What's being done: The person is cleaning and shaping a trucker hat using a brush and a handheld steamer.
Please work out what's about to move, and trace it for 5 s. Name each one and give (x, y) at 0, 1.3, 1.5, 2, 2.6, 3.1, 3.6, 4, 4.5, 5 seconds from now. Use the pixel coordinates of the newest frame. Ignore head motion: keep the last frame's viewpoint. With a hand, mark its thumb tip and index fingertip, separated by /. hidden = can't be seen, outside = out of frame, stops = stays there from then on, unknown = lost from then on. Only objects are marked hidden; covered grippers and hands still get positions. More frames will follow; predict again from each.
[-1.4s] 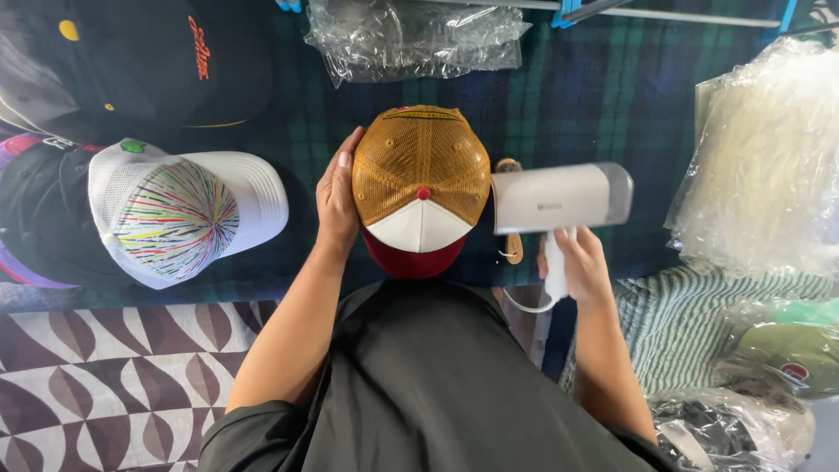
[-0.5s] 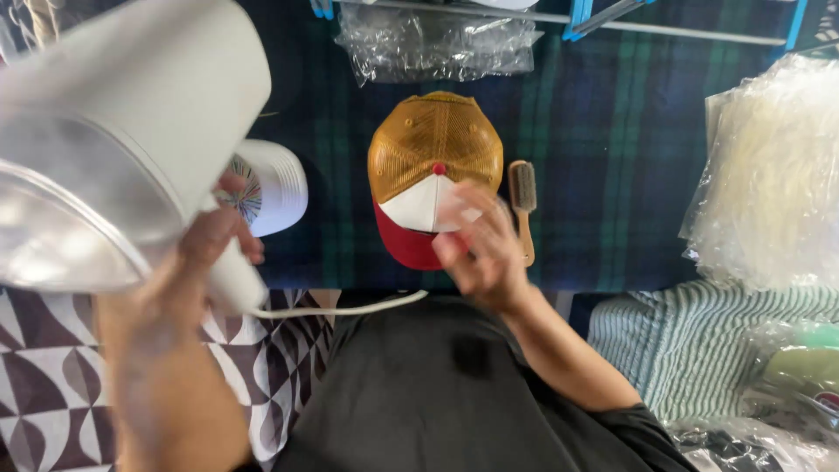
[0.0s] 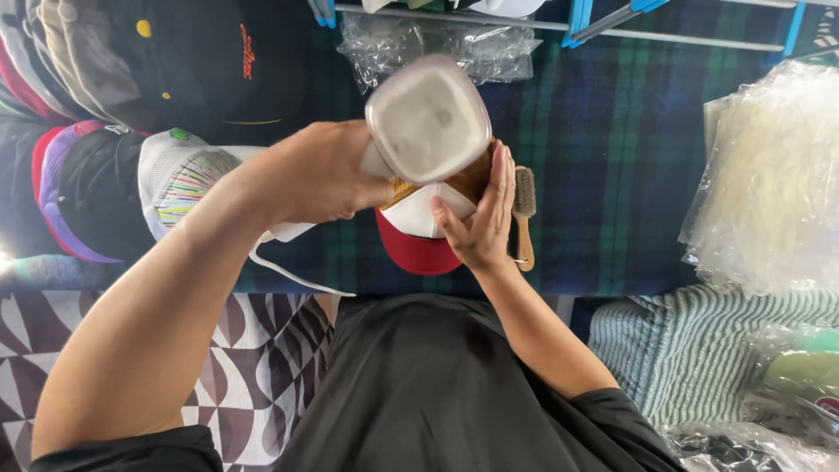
white handheld steamer: (422, 126) (314, 162) (320, 206) (331, 148) (398, 236) (419, 239) (367, 283) (385, 276) (449, 266) (481, 270)
mustard, white and red trucker hat: (430, 203) (425, 185) (427, 185) (425, 194) (425, 188) (423, 182) (425, 206) (427, 200) (435, 187) (429, 187)
left hand: (401, 189)/(373, 185) (320, 192)/(314, 183) (331, 231)/(331, 233) (347, 201)/(324, 198) (388, 282)/(365, 244) (399, 273)/(370, 260) (396, 286)/(364, 246) (403, 296)/(371, 262) (412, 303)/(395, 296) (466, 335)/(458, 285)
right hand: (436, 199)/(500, 152) (437, 204)/(505, 151) (438, 203)/(505, 152) (459, 191)/(490, 150) (470, 169)/(480, 128) (472, 168)/(480, 129) (479, 174)/(485, 135) (476, 172)/(482, 132) (498, 189)/(502, 150) (469, 332)/(467, 312)

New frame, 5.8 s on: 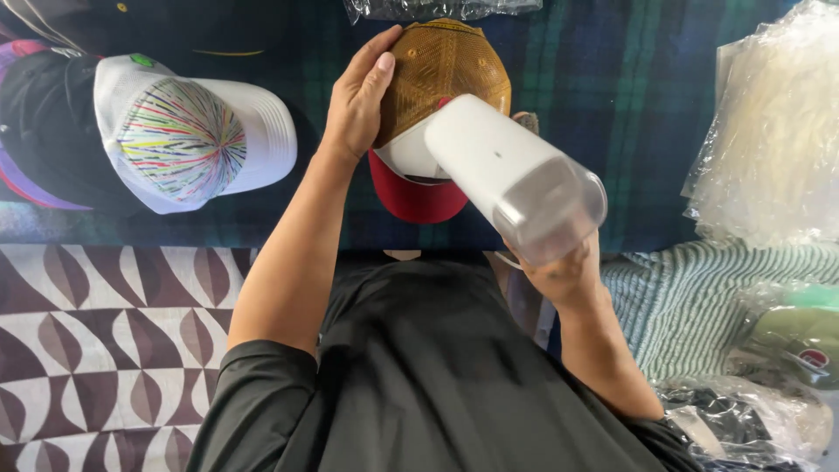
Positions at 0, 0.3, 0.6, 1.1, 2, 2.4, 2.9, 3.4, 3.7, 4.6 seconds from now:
white handheld steamer: (511, 177) (505, 235) (512, 179) (515, 228) (416, 249) (347, 222) (501, 233) (531, 176) (585, 11) (595, 147)
left hand: (388, 58)/(398, 32) (390, 57)/(398, 35) (390, 58)/(397, 35) (386, 58)/(394, 36) (370, 175)/(384, 175) (354, 168)/(380, 177) (374, 167)/(384, 170) stops
right hand: (545, 228)/(535, 220) (540, 248)/(535, 241) (534, 229)/(534, 220) (492, 239)/(496, 232) (449, 280)/(457, 249) (383, 255)/(396, 215) (521, 265)/(538, 232) (531, 213)/(561, 173) (570, 93)/(580, 52) (577, 194)/(607, 172)

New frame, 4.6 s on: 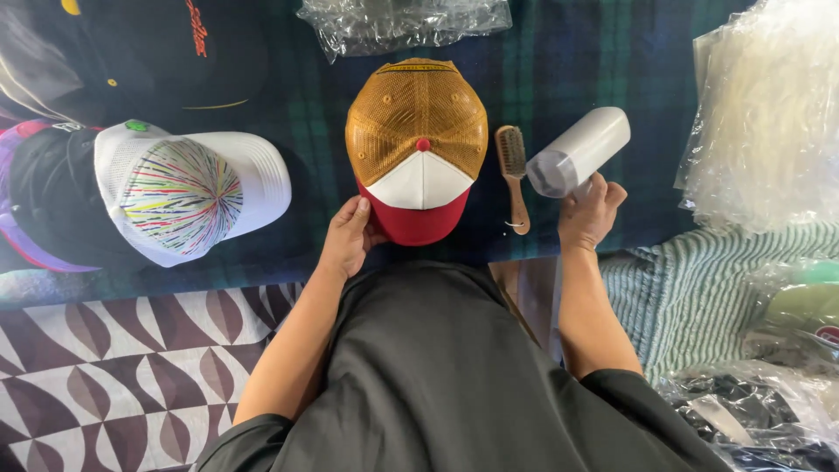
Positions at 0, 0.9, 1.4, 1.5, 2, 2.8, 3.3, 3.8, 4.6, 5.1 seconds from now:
white handheld steamer: (579, 155) (584, 181) stops
mustard, white and red trucker hat: (417, 152) (420, 149) (421, 149) (422, 150) (425, 165) (438, 196) (437, 253) (422, 202) (425, 215) (437, 210)
left hand: (367, 197)/(377, 197) (341, 175)/(345, 162) (349, 156)/(351, 151) (349, 153)/(352, 151) (340, 176)/(302, 131) (355, 205)/(357, 187) (337, 229)/(337, 221) (334, 170)/(360, 155) (314, 171)/(354, 153) (328, 161)/(335, 154)
right hand: (570, 199)/(596, 175) (530, 177)/(536, 156) (478, 170)/(483, 142) (480, 170)/(485, 141) (512, 182)/(540, 117) (520, 194)/(508, 160) (536, 217)/(531, 228) (543, 155)/(478, 146) (508, 153)/(474, 142) (513, 167)/(488, 159)

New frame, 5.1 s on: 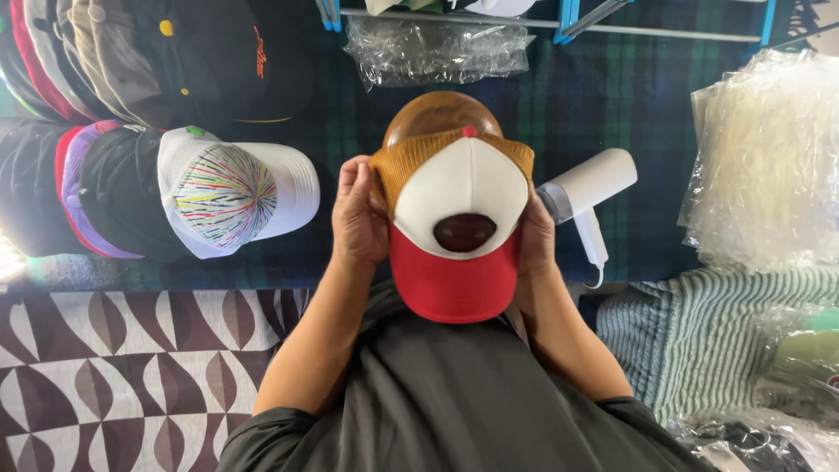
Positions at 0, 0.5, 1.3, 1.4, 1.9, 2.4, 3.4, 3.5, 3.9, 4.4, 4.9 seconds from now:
mustard, white and red trucker hat: (455, 220) (454, 232) (453, 226) (452, 226) (458, 183) (457, 140) (442, 163) (446, 170) (443, 186) (437, 187) (440, 171)
left hand: (360, 169)/(367, 165) (393, 178)/(391, 167) (375, 167)/(379, 143) (372, 163)/(379, 148) (374, 192)/(385, 165) (395, 186)/(375, 198) (378, 145)/(374, 154) (388, 152)/(377, 159) (393, 173)/(383, 181) (383, 164)/(373, 169) (379, 133)/(367, 146)
right hand: (526, 182)/(503, 175) (524, 187)/(503, 179) (526, 167)/(519, 172) (526, 164)/(521, 171) (507, 153)/(494, 136) (525, 163)/(525, 160) (464, 195)/(466, 168) (442, 185)/(433, 166) (459, 187)/(469, 175) (480, 175)/(503, 130) (443, 250)/(419, 245)

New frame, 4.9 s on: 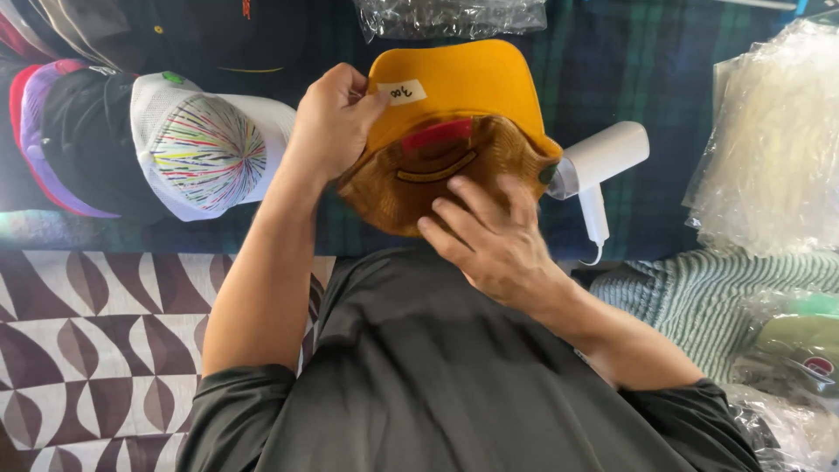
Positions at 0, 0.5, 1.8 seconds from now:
mustard, white and red trucker hat: (448, 138) (456, 136) (464, 207)
left hand: (383, 91)/(369, 105) (408, 208)/(410, 214) (348, 148)/(364, 136)
right hand: (448, 226)/(424, 219) (450, 222)/(445, 202) (536, 171)/(538, 119)

